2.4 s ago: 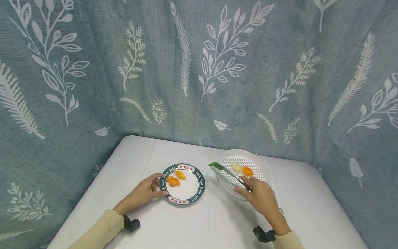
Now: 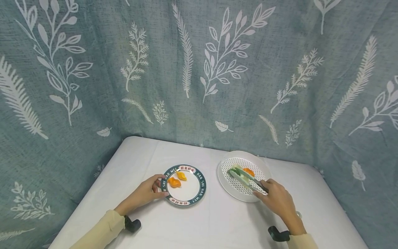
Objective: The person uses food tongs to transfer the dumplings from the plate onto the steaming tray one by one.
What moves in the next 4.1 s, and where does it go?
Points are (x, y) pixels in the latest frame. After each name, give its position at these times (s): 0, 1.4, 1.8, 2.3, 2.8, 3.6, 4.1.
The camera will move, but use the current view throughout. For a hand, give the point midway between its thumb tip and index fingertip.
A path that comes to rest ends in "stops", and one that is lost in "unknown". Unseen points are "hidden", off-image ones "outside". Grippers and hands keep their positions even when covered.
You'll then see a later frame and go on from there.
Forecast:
green-tipped metal food tongs: (249, 181) (210, 184) (203, 184) (200, 185) (197, 185) (203, 182) (211, 179)
yellow dumpling: (182, 176) (182, 176) (182, 176) (182, 176) (181, 175) (186, 171) (197, 166)
right hand: (259, 185) (222, 186) (215, 187) (211, 187) (208, 186) (212, 186) (222, 181)

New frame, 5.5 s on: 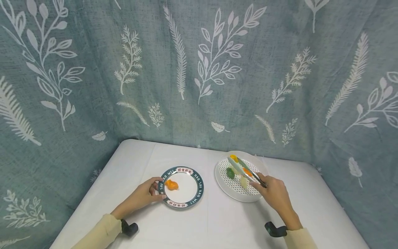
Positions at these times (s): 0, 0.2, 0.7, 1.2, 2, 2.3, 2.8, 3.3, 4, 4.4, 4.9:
green-tipped metal food tongs: (247, 172) (254, 171) (261, 173) (261, 173) (262, 175) (264, 173) (267, 172) (266, 176) (243, 179) (233, 179) (221, 184)
yellow dumpling: (234, 158) (241, 158) (250, 160) (250, 162) (251, 165) (253, 164) (258, 176) stops
right hand: (256, 176) (262, 176) (269, 177) (270, 178) (271, 181) (271, 178) (273, 178) (274, 182) (253, 183) (244, 183) (230, 188)

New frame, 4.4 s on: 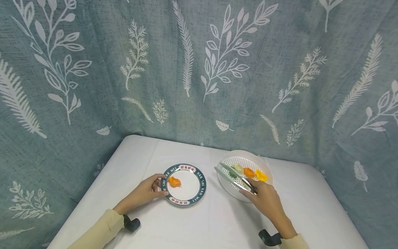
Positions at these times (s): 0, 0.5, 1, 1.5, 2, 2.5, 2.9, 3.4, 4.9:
green-tipped metal food tongs: (236, 178) (223, 183) (208, 189) (194, 191) (192, 191) (192, 191) (197, 189) (210, 186) (256, 190)
orange dumpling: (175, 182) (175, 182) (175, 182) (175, 182) (175, 182) (175, 181) (180, 178) (192, 173) (238, 176)
right hand: (247, 183) (233, 187) (219, 193) (207, 194) (204, 192) (204, 193) (209, 192) (220, 189) (265, 196)

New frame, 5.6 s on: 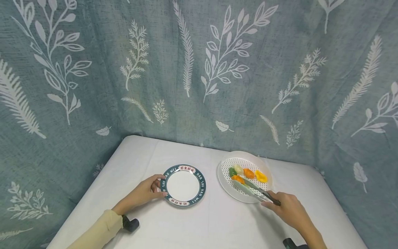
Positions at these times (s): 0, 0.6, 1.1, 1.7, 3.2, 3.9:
green-tipped metal food tongs: (256, 192) (256, 191) (258, 190) (257, 189) (251, 183) (232, 190)
right hand: (267, 195) (267, 195) (269, 194) (268, 192) (260, 186) (241, 193)

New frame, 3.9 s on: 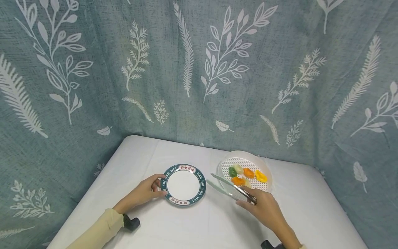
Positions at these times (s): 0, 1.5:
green-tipped metal food tongs: (232, 190) (215, 203)
right hand: (241, 192) (226, 206)

